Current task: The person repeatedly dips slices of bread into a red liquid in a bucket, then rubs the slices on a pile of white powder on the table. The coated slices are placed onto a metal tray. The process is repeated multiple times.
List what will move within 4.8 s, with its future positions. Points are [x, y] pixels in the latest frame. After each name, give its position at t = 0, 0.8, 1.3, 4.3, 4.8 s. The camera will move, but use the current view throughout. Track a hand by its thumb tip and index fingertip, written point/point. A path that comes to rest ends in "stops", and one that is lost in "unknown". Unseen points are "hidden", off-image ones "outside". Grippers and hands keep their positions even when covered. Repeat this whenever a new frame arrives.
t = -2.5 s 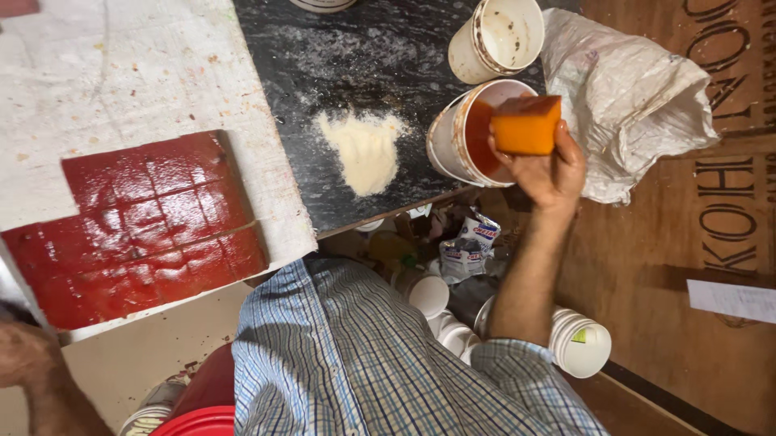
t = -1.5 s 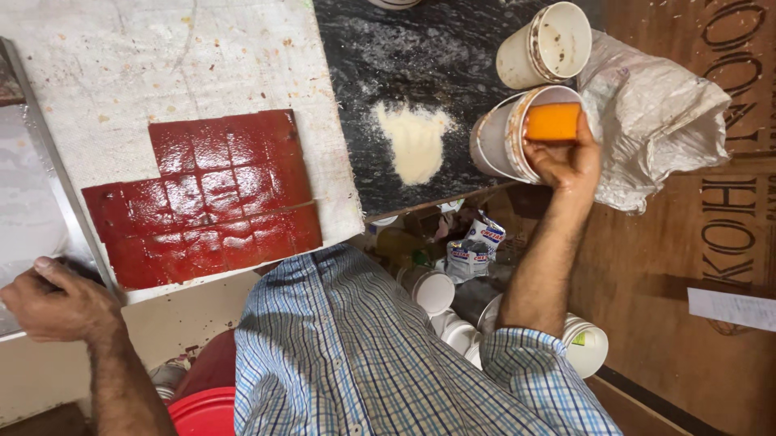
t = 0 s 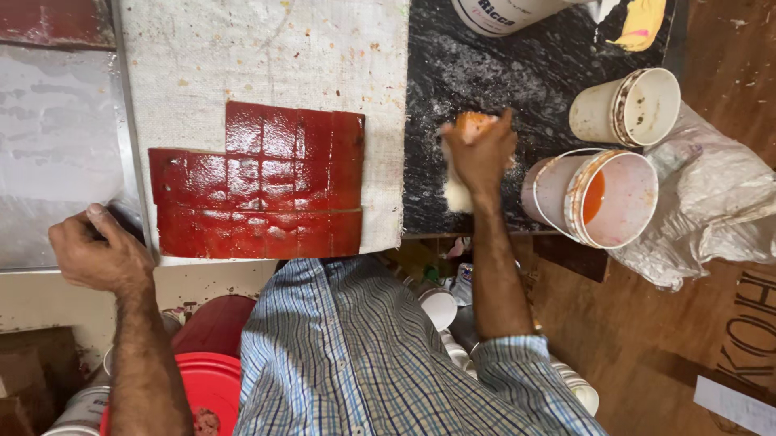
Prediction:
red-topped bread slice: [474, 125] [392, 106] outside stops
red-topped bread slice: [169, 178] [169, 178] [169, 178] [578, 184] [629, 202]
left hand: [95, 212]/[97, 223] [128, 222]/[126, 216] outside unknown
right hand: [451, 123]/[515, 109] [348, 125]/[385, 73] outside [562, 204]/[578, 203] [675, 208]/[647, 182]

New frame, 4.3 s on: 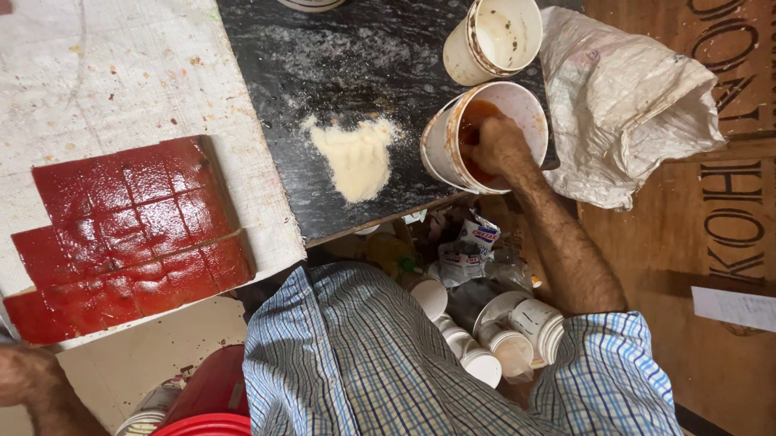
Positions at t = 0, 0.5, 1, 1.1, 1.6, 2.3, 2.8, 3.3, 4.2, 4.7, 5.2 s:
red-topped bread slice: [478, 125] [504, 126] [511, 124] [500, 126] [491, 117] [480, 87] [371, 109] [350, 117] outside outside outside
red-topped bread slice: [30, 317] [30, 317] [30, 317] [30, 317] [30, 317] [30, 317] [30, 317] [30, 317] [30, 317] [30, 317] outside
right hand: [465, 150]/[483, 143] [533, 118]/[509, 100] [548, 124]/[510, 100] [538, 120]/[509, 95] [512, 106]/[489, 88] [446, 90]/[473, 71] [367, 97]/[391, 107] [346, 110]/[382, 106] outside outside outside

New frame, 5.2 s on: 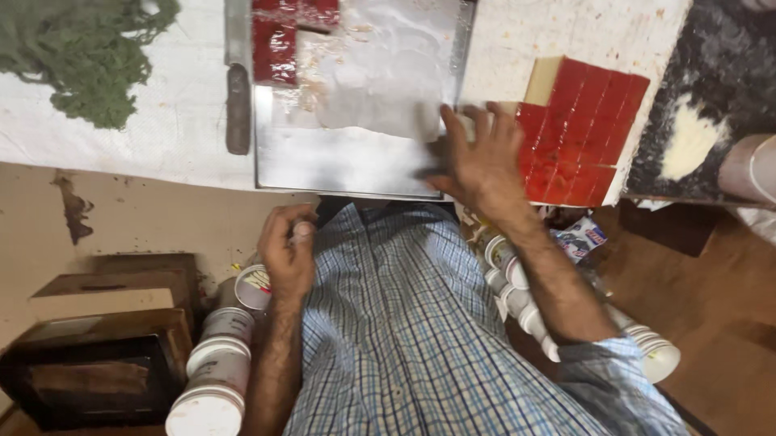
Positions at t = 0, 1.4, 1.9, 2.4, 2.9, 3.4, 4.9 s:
red-topped bread slice: [467, 157] outside outside outside outside outside outside
white syrup bucket with handle: [752, 170] [754, 186] [759, 187] [769, 185] [775, 183] outside outside
left hand: [307, 219]/[308, 208] outside outside outside outside outside [737, 158]/[740, 141]
right hand: [424, 185]/[449, 112] outside outside outside outside outside outside

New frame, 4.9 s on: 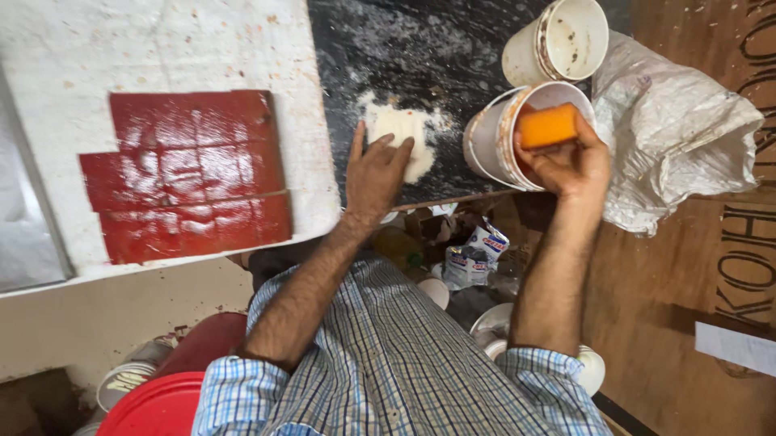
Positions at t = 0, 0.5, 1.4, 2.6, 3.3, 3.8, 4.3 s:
red-topped bread slice: [547, 126] [400, 92] [411, 86] outside outside outside hidden
red-topped bread slice: [103, 180] [103, 180] [103, 180] [103, 180] [109, 168] [62, 134] [558, 169]
white syrup bucket with handle: [524, 137] [524, 137] [524, 137] [524, 137] [524, 137] [524, 137] [526, 156]
left hand: [406, 161]/[408, 143] [361, 217]/[365, 181] [343, 200]/[345, 179] outside outside [81, 320]/[113, 270] [522, 184]/[493, 136]
right hand: [589, 111]/[565, 101] [375, 90]/[425, 67] [405, 88]/[424, 91] outside outside/[59, 161] [29, 185]/[14, 89] [563, 168]/[570, 148]

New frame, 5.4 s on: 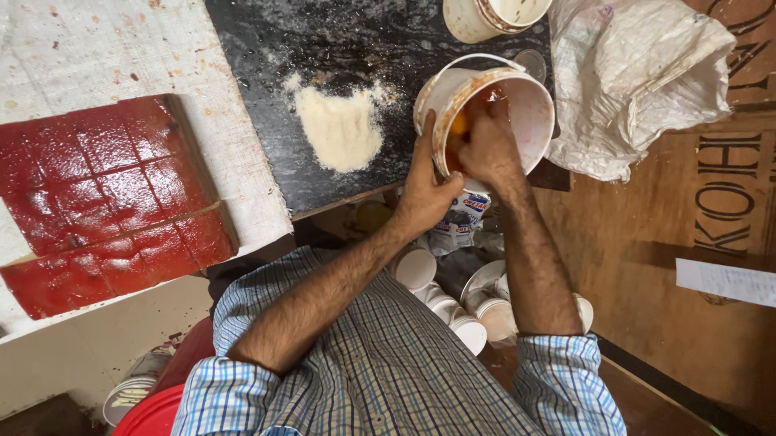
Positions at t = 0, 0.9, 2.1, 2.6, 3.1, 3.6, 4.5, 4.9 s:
red-topped bread slice: [468, 121] [514, 104] [532, 77] [319, 53] [322, 89] [315, 76] outside outside
white syrup bucket with handle: [485, 124] [479, 107] [502, 99] stops
left hand: [457, 178]/[430, 114] [466, 154]/[434, 98] [283, 264]/[273, 222] [174, 300]/[160, 252] [162, 293]/[156, 246] [51, 330]/[39, 282] outside outside
right hand: [462, 137]/[468, 108] [570, 95]/[532, 73] [568, 60]/[535, 45] [278, 52]/[311, 37] [299, 79]/[340, 59] [295, 80]/[328, 49] outside outside

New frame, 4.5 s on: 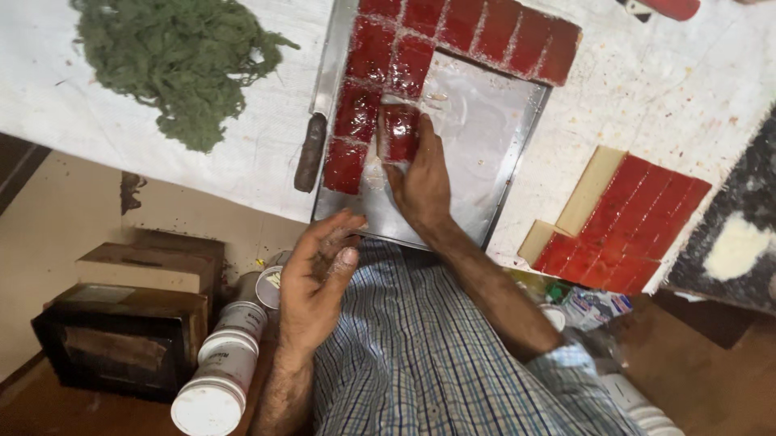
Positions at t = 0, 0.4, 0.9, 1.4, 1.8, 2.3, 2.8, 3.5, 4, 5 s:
red-topped bread slice: [399, 132] [373, 109] [373, 109] hidden hidden hidden hidden hidden hidden hidden
red-topped bread slice: [552, 252] [552, 252] [621, 265] outside outside outside outside outside outside outside
left hand: [355, 252]/[347, 214] [370, 251]/[367, 212] [669, 332]/[687, 291] outside outside outside outside outside outside outside/[775, 342]
right hand: [382, 162]/[431, 110] [433, 232]/[457, 166] [627, 300]/[637, 248] outside outside outside outside outside outside outside

